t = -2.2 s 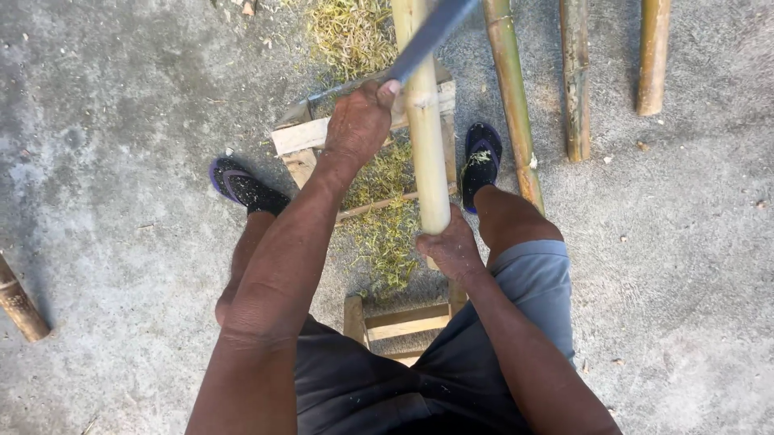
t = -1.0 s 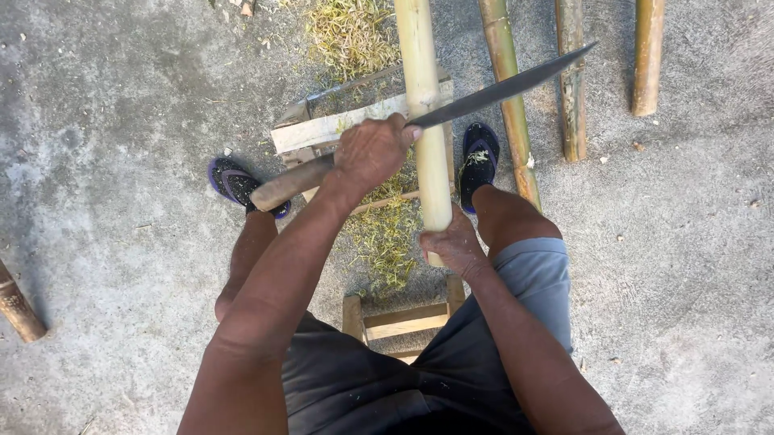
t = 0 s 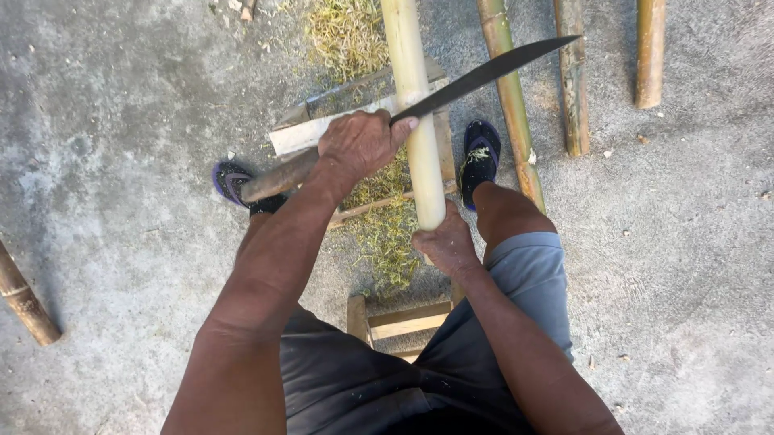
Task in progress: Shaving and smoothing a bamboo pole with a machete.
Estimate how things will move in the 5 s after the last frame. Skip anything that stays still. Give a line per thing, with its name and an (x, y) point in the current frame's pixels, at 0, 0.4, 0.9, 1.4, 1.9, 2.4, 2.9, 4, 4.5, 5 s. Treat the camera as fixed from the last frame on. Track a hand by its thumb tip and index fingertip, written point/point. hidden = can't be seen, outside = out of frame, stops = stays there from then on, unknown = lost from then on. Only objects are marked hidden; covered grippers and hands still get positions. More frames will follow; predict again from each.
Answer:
machete with wooden handle: (405, 116) (408, 132) (409, 135) (408, 138) (398, 153) (404, 146) (395, 122) (345, 94) (390, 120) (347, 87)
left hand: (417, 122)/(385, 139) (421, 137)/(386, 147) (420, 142)/(389, 147) (420, 146)/(386, 154) (414, 163)/(378, 168) (418, 154)/(379, 163) (412, 129)/(375, 142) (360, 98)/(332, 127) (401, 131)/(370, 148) (363, 94)/(343, 126)

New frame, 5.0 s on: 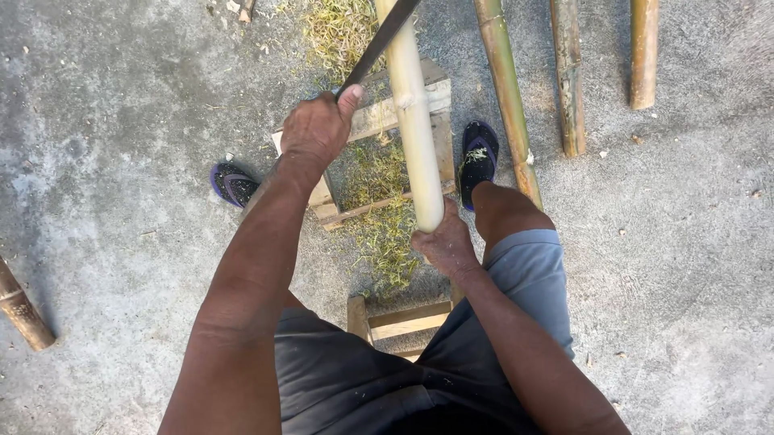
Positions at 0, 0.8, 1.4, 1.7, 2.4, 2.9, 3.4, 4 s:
machete with wooden handle: (345, 89) (383, 125) (375, 134) (378, 130) (388, 139) (363, 108) (379, 136) (389, 141)
pale shaved bamboo pole: (415, 121) (412, 122) (408, 121) (410, 123) (411, 121) (413, 121) (407, 114) (406, 105)
left hand: (361, 96)/(341, 128) (393, 138)/(362, 149) (381, 132)/(350, 150) (387, 132)/(357, 149) (391, 146)/(362, 154) (369, 126)/(350, 145) (390, 142)/(360, 150) (393, 139)/(371, 149)
right hand: (416, 237)/(432, 199) (418, 233)/(441, 195) (409, 238)/(417, 205) (411, 240)/(418, 209) (413, 239)/(419, 209) (413, 237)/(418, 210) (412, 237)/(421, 207) (413, 234)/(423, 205)

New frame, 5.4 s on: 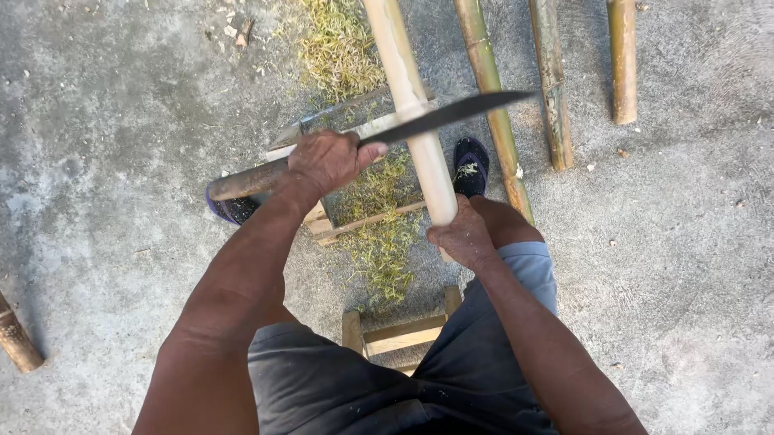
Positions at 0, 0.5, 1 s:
machete with wooden handle: (373, 141) (337, 96) (363, 137)
left hand: (385, 152)/(353, 162) (348, 92)/(330, 133) (380, 149)/(350, 165)

